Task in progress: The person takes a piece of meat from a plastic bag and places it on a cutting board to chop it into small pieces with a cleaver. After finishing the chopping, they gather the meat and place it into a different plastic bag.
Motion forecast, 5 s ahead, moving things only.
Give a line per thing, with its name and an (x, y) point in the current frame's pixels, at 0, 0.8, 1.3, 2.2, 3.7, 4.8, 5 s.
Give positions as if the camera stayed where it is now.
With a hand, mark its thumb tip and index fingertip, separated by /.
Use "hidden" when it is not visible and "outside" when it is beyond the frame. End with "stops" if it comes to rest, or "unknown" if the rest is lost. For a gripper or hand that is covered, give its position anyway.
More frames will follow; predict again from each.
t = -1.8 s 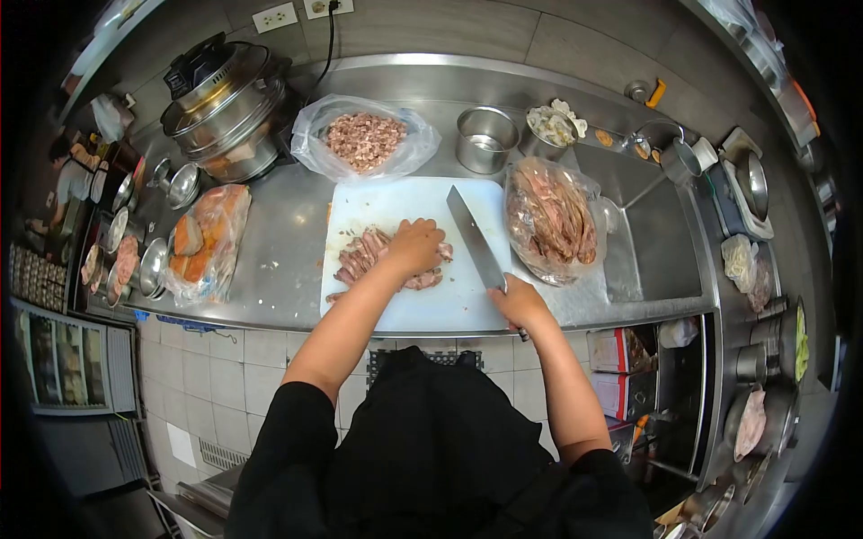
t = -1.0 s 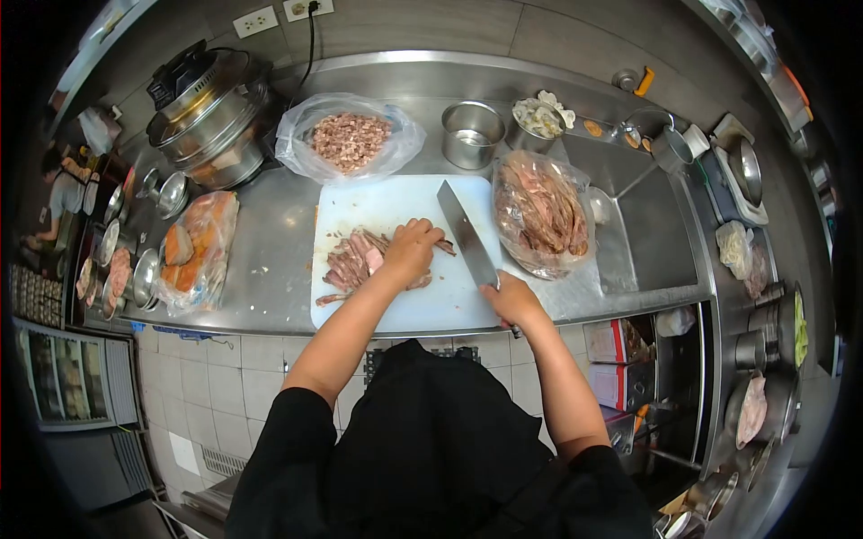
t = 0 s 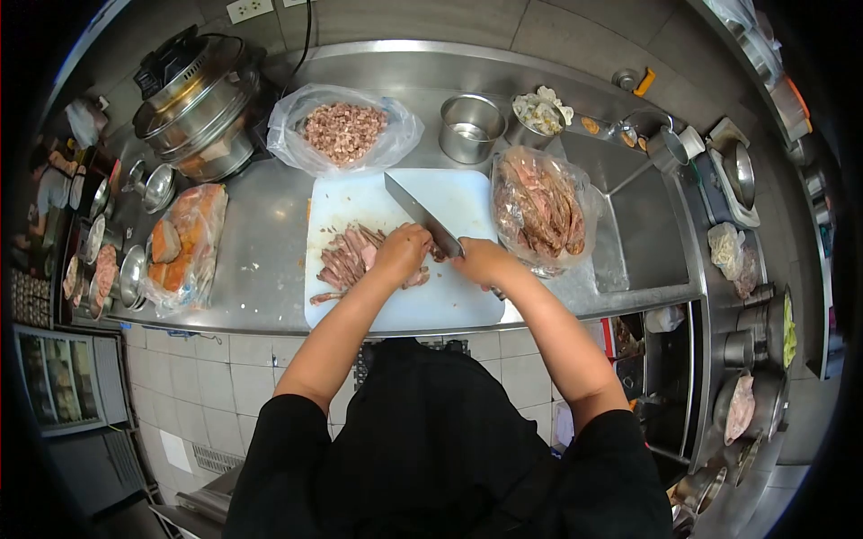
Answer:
steel cleaver: (429, 222) (432, 225) (445, 226) (455, 240) (446, 253) (413, 226) (426, 238)
bunch of meat strips: (365, 256) (363, 259) (385, 266) (384, 265) (384, 261) (378, 261) (376, 260)
left hand: (427, 243)/(426, 244) (425, 246)/(422, 248) (398, 228)/(404, 218) (389, 253)/(397, 241) (411, 248)/(414, 245) (409, 250)/(409, 246) (401, 243)/(401, 241)
right hand: (455, 260)/(466, 259) (456, 264)/(468, 264) (467, 270)/(473, 269) (470, 283)/(479, 282) (482, 291)/(492, 283) (440, 263)/(448, 258) (461, 274)/(467, 268)

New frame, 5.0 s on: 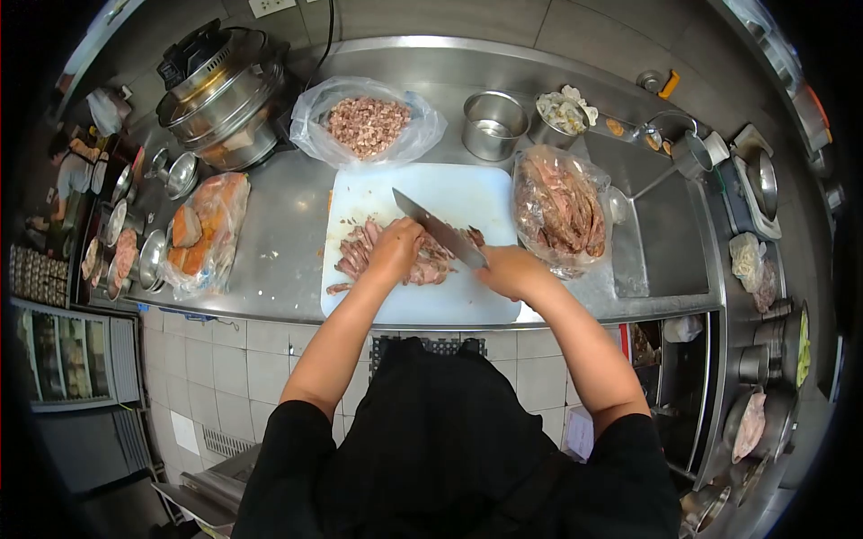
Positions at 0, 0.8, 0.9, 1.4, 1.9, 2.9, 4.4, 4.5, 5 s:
steel cleaver: (444, 233) (429, 234) (421, 228) (419, 220) (439, 228) (456, 232) (459, 240) (459, 240) (437, 226)
left hand: (420, 238)/(420, 236) (414, 241)/(413, 238) (413, 241)/(412, 238) (415, 243)/(416, 240) (406, 260)/(410, 246) (407, 227)/(405, 220) (430, 255)/(436, 242) (426, 251)/(431, 241) (423, 245)/(428, 243)
right hand: (477, 271)/(484, 264) (462, 278)/(469, 273) (449, 264)/(458, 254) (444, 253)/(447, 228) (467, 269)/(474, 264) (474, 278)/(484, 274) (471, 285)/(482, 286) (472, 285)/(482, 287) (459, 269)/(473, 270)

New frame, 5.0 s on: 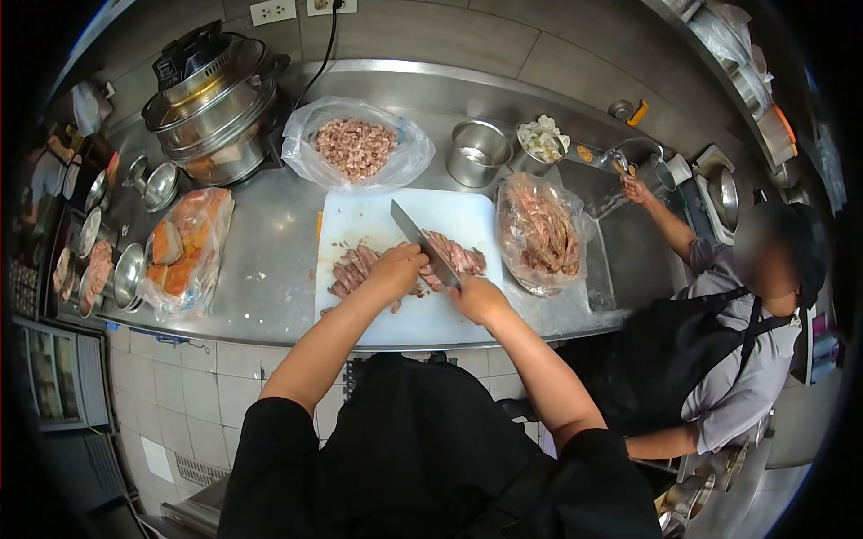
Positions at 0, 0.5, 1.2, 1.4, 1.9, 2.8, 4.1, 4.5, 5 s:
left hand: (416, 268)/(420, 266) (416, 269)/(419, 265) (413, 274)/(415, 270) (407, 266)/(408, 264) (406, 264)/(405, 263) (406, 257)/(404, 256) (398, 241)/(395, 236) (402, 263)/(403, 259) (403, 261)/(402, 260)
right hand: (451, 291)/(463, 291) (446, 279)/(459, 281) (439, 277)/(452, 277) (450, 279)/(464, 277) (435, 292)/(446, 286) (437, 277)/(447, 276) (463, 306)/(466, 280) (467, 301)/(469, 284) (444, 292)/(450, 281)

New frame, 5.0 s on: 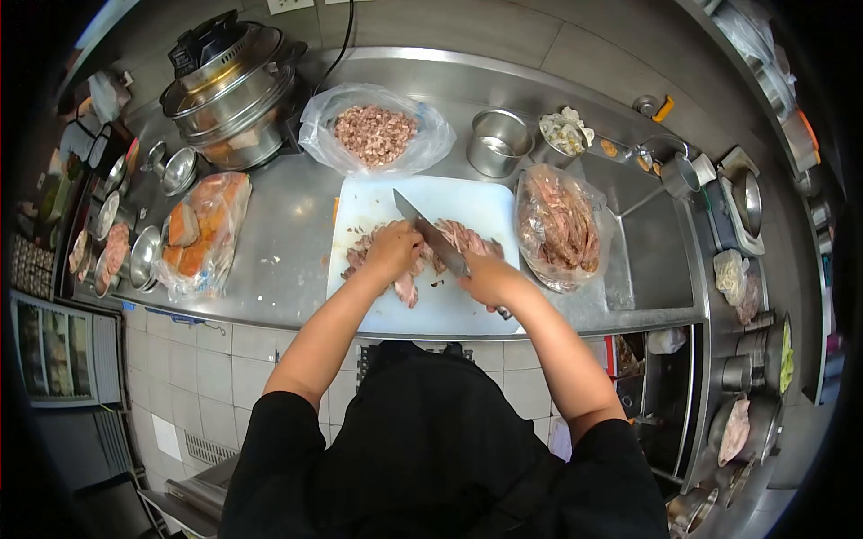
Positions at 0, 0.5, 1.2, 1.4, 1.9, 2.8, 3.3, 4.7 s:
steel cleaver: (436, 239) (417, 224) (414, 222) (431, 219) (431, 241) (453, 236) (435, 253) (403, 228)
left hand: (418, 249)/(417, 248) (412, 248)/(411, 246) (413, 247)/(411, 251) (422, 241)/(416, 244) (391, 256)/(396, 237) (404, 254)/(414, 246) (408, 253)/(409, 251) (405, 253)/(404, 248)
right hand: (457, 282)/(464, 271) (440, 272)/(448, 260) (437, 268)/(445, 259) (448, 265)/(458, 233) (453, 287)/(458, 276) (469, 284)/(476, 277) (471, 294)/(477, 282) (431, 272)/(438, 261)

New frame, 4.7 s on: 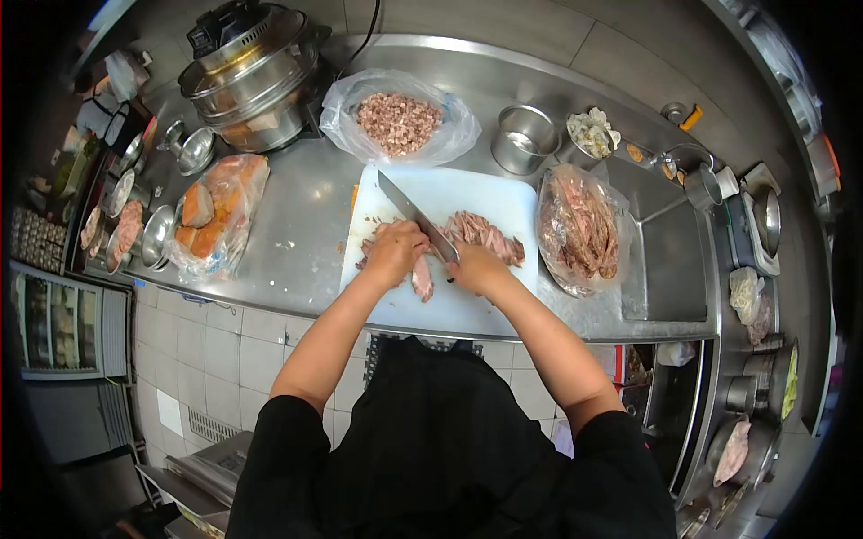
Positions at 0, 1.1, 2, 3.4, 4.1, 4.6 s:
steel cleaver: (422, 221) (406, 214) (402, 210) (434, 220) (420, 225) (407, 218)
left hand: (423, 246)/(423, 241) (411, 238)/(409, 240) (394, 241)/(399, 234) (401, 247)/(407, 239) stops
right hand: (449, 267)/(456, 257) (437, 252)/(446, 245) (434, 252)/(436, 241) (454, 265)/(462, 253) (441, 267)/(451, 257) (432, 261)/(440, 248)

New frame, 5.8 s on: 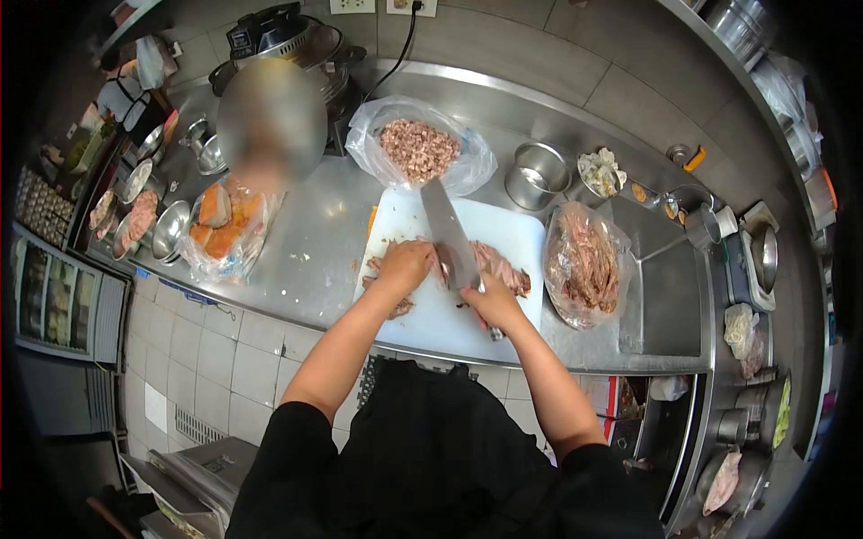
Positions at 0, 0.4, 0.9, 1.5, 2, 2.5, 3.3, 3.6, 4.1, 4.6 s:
steel cleaver: (453, 240) (503, 261) (506, 265) (507, 263) (509, 259) (450, 269) (457, 279) (436, 248) (441, 254) (435, 247)
bunch of meat strips: (437, 267) (452, 263) (452, 263) (452, 263) (452, 263) (389, 283) (433, 270) stops
left hand: (428, 259)/(426, 256) (427, 172)/(430, 156) (436, 154)/(442, 136) (417, 148)/(418, 135) (393, 209)/(398, 196) (373, 268)/(389, 258) (420, 259)/(420, 252) (421, 258)/(420, 252) (420, 259)/(419, 253) (413, 257)/(413, 252)
right hand: (464, 293)/(469, 290) (491, 313)/(491, 317) (490, 319)/(491, 320) (490, 316)/(490, 318) (492, 314)/(493, 315) (466, 316)/(473, 314) (477, 323)/(488, 315) (454, 291)/(466, 284) (460, 296)/(469, 290) (450, 288)/(462, 285)

